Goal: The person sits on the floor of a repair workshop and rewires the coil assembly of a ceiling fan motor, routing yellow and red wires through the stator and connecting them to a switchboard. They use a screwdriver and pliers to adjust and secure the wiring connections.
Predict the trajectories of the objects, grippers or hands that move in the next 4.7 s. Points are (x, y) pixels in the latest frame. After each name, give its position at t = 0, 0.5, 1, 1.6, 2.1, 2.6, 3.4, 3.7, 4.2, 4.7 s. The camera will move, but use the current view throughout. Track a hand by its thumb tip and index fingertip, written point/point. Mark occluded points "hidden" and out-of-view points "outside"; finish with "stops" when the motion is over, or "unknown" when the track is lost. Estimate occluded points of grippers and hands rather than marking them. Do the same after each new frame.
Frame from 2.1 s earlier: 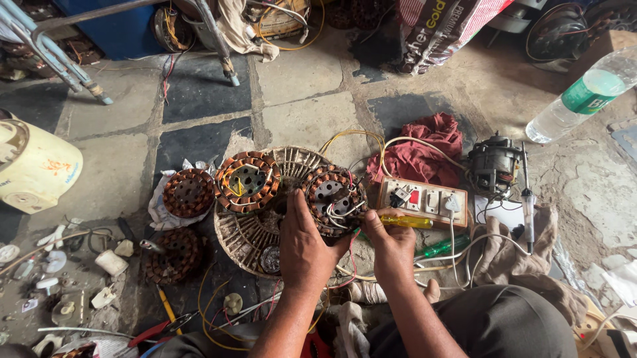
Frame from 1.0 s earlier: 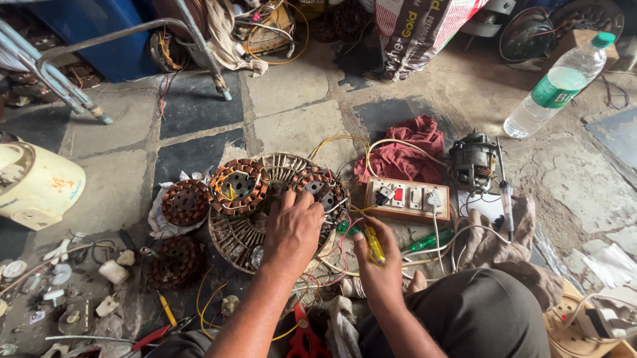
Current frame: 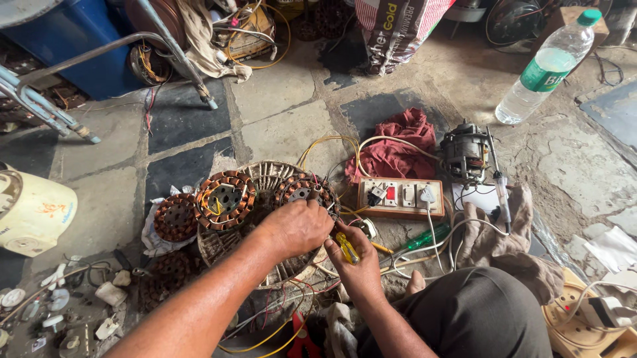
yellow-handled screwdriver: (344, 245) (342, 241) (341, 243) (341, 243) (343, 242) (340, 243) (338, 245) (339, 244) (350, 242) (375, 245)
left hand: (319, 227)/(315, 221) (314, 222)/(316, 218) (305, 222)/(308, 222) (315, 221)/(315, 220) (310, 215)/(312, 212) (302, 217)/(307, 216) (305, 218)/(307, 215) (305, 218)/(306, 220) (304, 219)/(307, 215) (312, 219)/(311, 209)
right hand: (326, 243)/(336, 227) (326, 244)/(336, 222) (324, 246)/(334, 224) (328, 248)/(334, 225) (328, 239)/(333, 223) (327, 241)/(332, 226) (325, 242)/(330, 228) (326, 242)/(331, 229) (338, 235)/(340, 223) (356, 231)/(354, 230)

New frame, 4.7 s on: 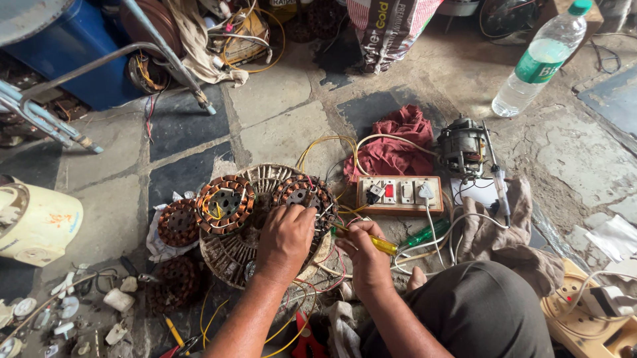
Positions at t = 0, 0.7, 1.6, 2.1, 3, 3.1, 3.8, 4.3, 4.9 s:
yellow-handled screwdriver: (376, 243) (377, 241) (375, 242) (371, 243) (367, 246) (366, 246) (362, 250) (362, 250) (353, 248)
left hand: (313, 219)/(311, 210) (318, 222)/(317, 212) (307, 229)/(308, 221) (308, 238)/(311, 223) (299, 245)/(307, 232) (299, 246)/(307, 233) (309, 242)/(307, 227) (310, 231)/(309, 228) (307, 233)/(307, 232)
right hand: (357, 229)/(355, 229) (353, 230)/(356, 228) (351, 232)/(352, 232) (345, 232)/(347, 235) (339, 239)/(344, 242) (339, 240)/(343, 242) (337, 245)/(340, 243) (337, 243)/(340, 240) (329, 241)/(333, 240)

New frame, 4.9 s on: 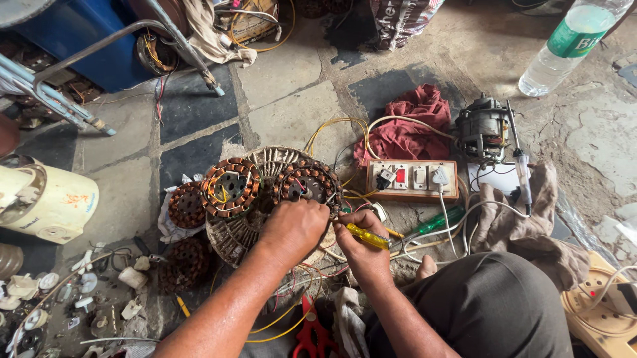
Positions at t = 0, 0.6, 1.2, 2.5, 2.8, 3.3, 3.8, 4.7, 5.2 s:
yellow-handled screwdriver: (362, 234) (369, 233) (368, 232) (371, 233) (369, 234) (369, 233) (367, 230) (361, 243) (402, 239)
left hand: (315, 217)/(316, 217) (311, 220)/(307, 212) (321, 220)/(313, 215) (319, 237)/(308, 214) (317, 238)/(309, 214) (317, 237)/(308, 214) (316, 235)/(308, 214) (238, 320)/(226, 306) (302, 247)/(269, 239)
right hand: (338, 226)/(342, 225) (343, 225)/(347, 224) (343, 225)/(346, 224) (345, 229)/(348, 226) (343, 229)/(346, 227) (344, 229)/(347, 227) (344, 226)/(347, 225) (368, 250)/(371, 241) (383, 239)/(383, 233)

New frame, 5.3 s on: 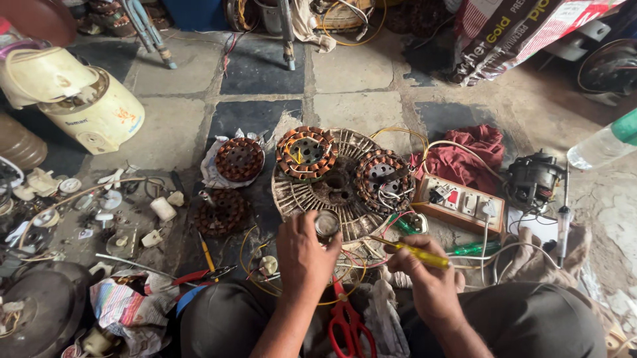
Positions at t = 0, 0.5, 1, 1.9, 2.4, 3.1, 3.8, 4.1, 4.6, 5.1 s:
yellow-handled screwdriver: (417, 253) (402, 257) (397, 264) (409, 242) (409, 244) (401, 247) (397, 237) (393, 240) (394, 242) (442, 247)
small round metal tin: (326, 225) (355, 242) (353, 241) (342, 230) hidden hidden hidden hidden hidden hidden
left hand: (339, 234)/(314, 213) (361, 259)/(338, 227) (359, 255)/(337, 226) (348, 244)/(323, 217) (365, 240)/(347, 197) (373, 238)/(353, 194) (375, 237)/(353, 194) (375, 237)/(353, 194) (375, 237)/(354, 194) (374, 231)/(356, 194)
right hand: (404, 253)/(402, 244) (384, 256)/(384, 243) (379, 263)/(378, 248) (428, 252)/(410, 231) (404, 247)/(402, 223) (396, 250)/(392, 225) (400, 247)/(390, 217) (391, 252)/(388, 218) (392, 255)/(388, 216) (435, 249)/(430, 223)

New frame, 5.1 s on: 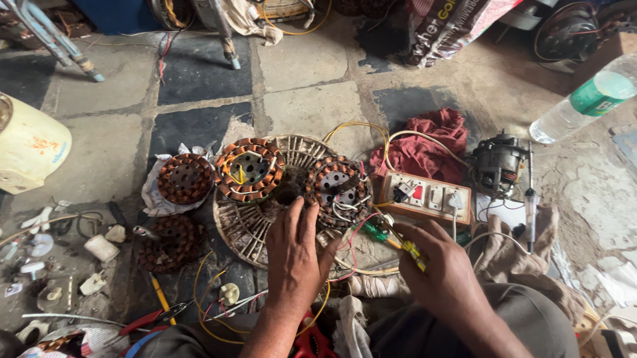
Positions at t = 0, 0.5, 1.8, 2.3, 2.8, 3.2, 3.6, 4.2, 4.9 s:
yellow-handled screwdriver: (410, 250) (385, 245) (380, 237) (375, 233) (373, 230) (371, 231) (365, 237) stops
left hand: (339, 240)/(315, 204) (341, 213)/(334, 206) (341, 214)/(334, 207) (342, 214)/(334, 208) (342, 215)/(334, 207) (342, 213)/(333, 207) (342, 214)/(335, 207) (318, 211)/(315, 192) (306, 236)/(297, 209)
right hand: (403, 253)/(396, 225) (382, 251)/(371, 219) (381, 241)/(371, 218) (379, 242)/(369, 219) (380, 240)/(370, 218) (379, 242)/(369, 221) (373, 242)/(361, 228) (368, 250)/(362, 231) (360, 243)/(352, 225)

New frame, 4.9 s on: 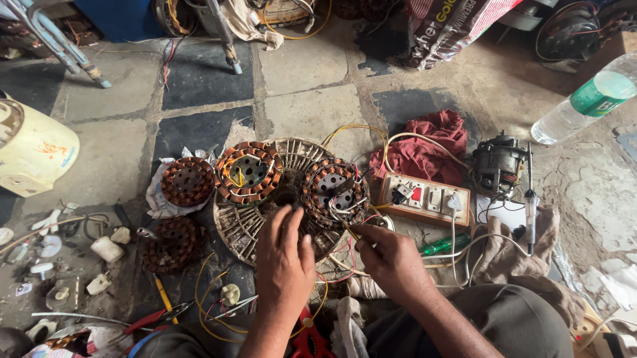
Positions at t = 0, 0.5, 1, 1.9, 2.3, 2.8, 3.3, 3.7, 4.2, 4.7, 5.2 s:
yellow-handled screwdriver: (362, 242) (363, 269) (348, 269) (350, 251) (379, 239) (373, 239) (356, 273) (349, 265) (348, 261) (364, 262) (349, 252)
small round metal tin: hidden (291, 253) (301, 255) (300, 253) (298, 254) (298, 254) (296, 248) (311, 253) (318, 257) (320, 258) (307, 252)
left hand: (305, 238)/(296, 210) (277, 249)/(261, 226) (313, 273)/(286, 237) (312, 268)/(284, 238) (310, 270)/(282, 237) (311, 271)/(283, 238) (305, 264)/(283, 230) (318, 269)/(299, 230) (322, 276)/(308, 232) (327, 277)/(313, 233) (315, 270)/(298, 231)
right hand: (359, 244)/(352, 227) (355, 272)/(347, 251) (342, 273)/(335, 252) (349, 257)/(342, 244) (375, 242)/(371, 223) (371, 243)/(366, 226) (348, 277)/(340, 255) (347, 273)/(337, 250) (349, 269)/(339, 248) (351, 265)/(340, 251) (356, 257)/(347, 246)

